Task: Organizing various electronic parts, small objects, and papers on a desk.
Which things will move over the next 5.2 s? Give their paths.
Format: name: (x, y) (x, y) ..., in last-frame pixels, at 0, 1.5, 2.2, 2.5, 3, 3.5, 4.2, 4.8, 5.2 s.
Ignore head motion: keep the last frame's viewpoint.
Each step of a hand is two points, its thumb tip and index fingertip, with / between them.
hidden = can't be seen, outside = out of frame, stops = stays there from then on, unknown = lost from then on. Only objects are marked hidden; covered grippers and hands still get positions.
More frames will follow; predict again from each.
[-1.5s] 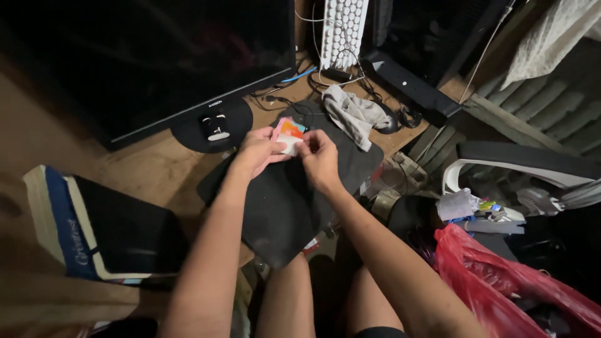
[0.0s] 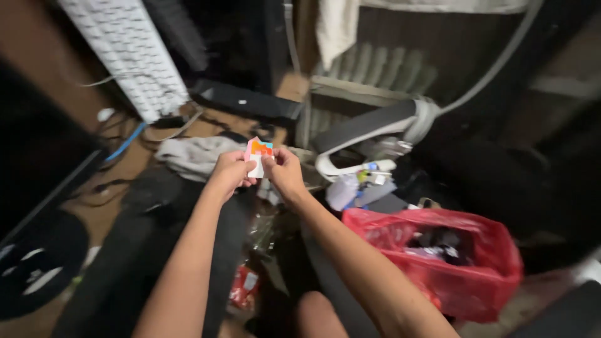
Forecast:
small stack of colorful cards: (258, 157) (358, 182) (362, 185) stops
black power adapter: hidden (181, 194) (181, 194) (181, 194) (181, 194) (181, 194) (181, 194) (181, 194) (177, 180)
crumpled gray cloth: (195, 157) (195, 157) (195, 157) (195, 157) (195, 157) (195, 157) (195, 157) (204, 149) (171, 158)
left hand: (255, 161)/(257, 160) (336, 198)/(335, 183) (335, 198)/(333, 187) (337, 200)/(334, 188) (304, 190)/(301, 180) (174, 234)/(150, 222) (133, 238)/(105, 227) (188, 203)/(176, 191) (177, 166)/(170, 173)
right hand: (266, 153)/(266, 153) (357, 184)/(364, 182) (362, 184)/(374, 181) (368, 185)/(380, 185) (326, 180)/(335, 175) (196, 214)/(204, 207) (202, 194)/(211, 173) (227, 155)/(229, 149) (178, 184)/(172, 158)

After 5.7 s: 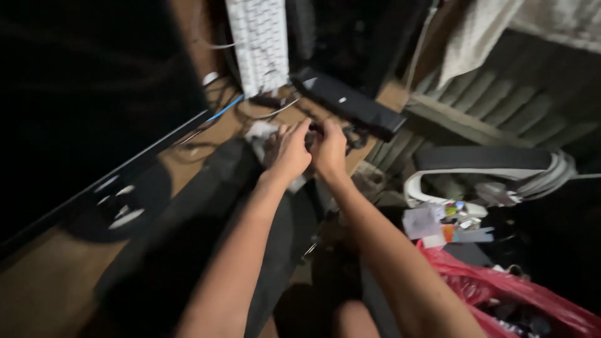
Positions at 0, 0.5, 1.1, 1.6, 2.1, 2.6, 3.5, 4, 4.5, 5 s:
black power adapter: (312, 139) (328, 126) (298, 136) (267, 147) (277, 130) (327, 105) hidden hidden hidden hidden
crumpled gray cloth: (268, 143) (299, 159) (288, 123) (287, 167) (293, 132) stops
large black mouse pad: (211, 239) (211, 239) (211, 239) (211, 239) (211, 239) (211, 239) (211, 239) (221, 209) (204, 226) (172, 219)
left hand: (300, 144)/(308, 121) (312, 144)/(305, 121) (269, 133)/(262, 117) (284, 156)/(279, 130) (268, 136)/(282, 114) (320, 105)/(313, 84) (284, 183)/(274, 169) (306, 197)/(292, 167) (304, 210)/(273, 169) (222, 188)/(207, 164)
right hand: (316, 132)/(319, 122) (335, 129)/(332, 118) (290, 128)/(295, 108) (279, 126)/(289, 112) (290, 130)/(286, 117) (324, 106)/(328, 103) (297, 169)/(296, 163) (299, 155)/(299, 148) (288, 133)/(287, 136) (297, 182)/(310, 174)

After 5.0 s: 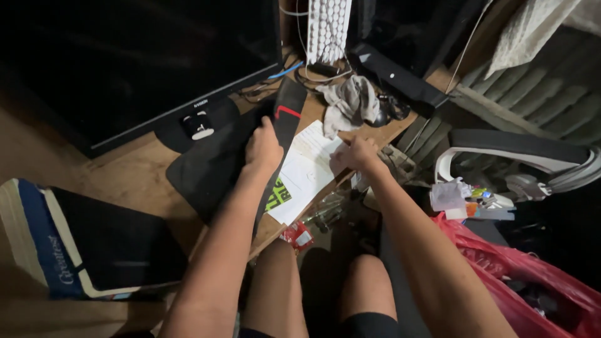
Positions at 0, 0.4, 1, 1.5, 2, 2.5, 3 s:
large black mouse pad: (235, 160) (238, 157) (240, 145) (230, 151) (228, 156) stops
bunch of white papers with green printed sheet: (302, 172) (305, 170) (309, 157) (309, 152) (309, 150) (314, 152) (343, 127)
left hand: (274, 146)/(265, 122) (274, 133)/(279, 103) (276, 201)/(287, 162) (277, 196)/(274, 167) (301, 162)/(297, 158) (295, 164)/(295, 166) (297, 135)/(297, 138)
right hand: (337, 156)/(350, 151) (332, 161)/(355, 137) (321, 148)/(316, 141) (302, 159)/(296, 160) (311, 142)/(296, 152) (312, 164)/(308, 157) (375, 131)/(370, 125)

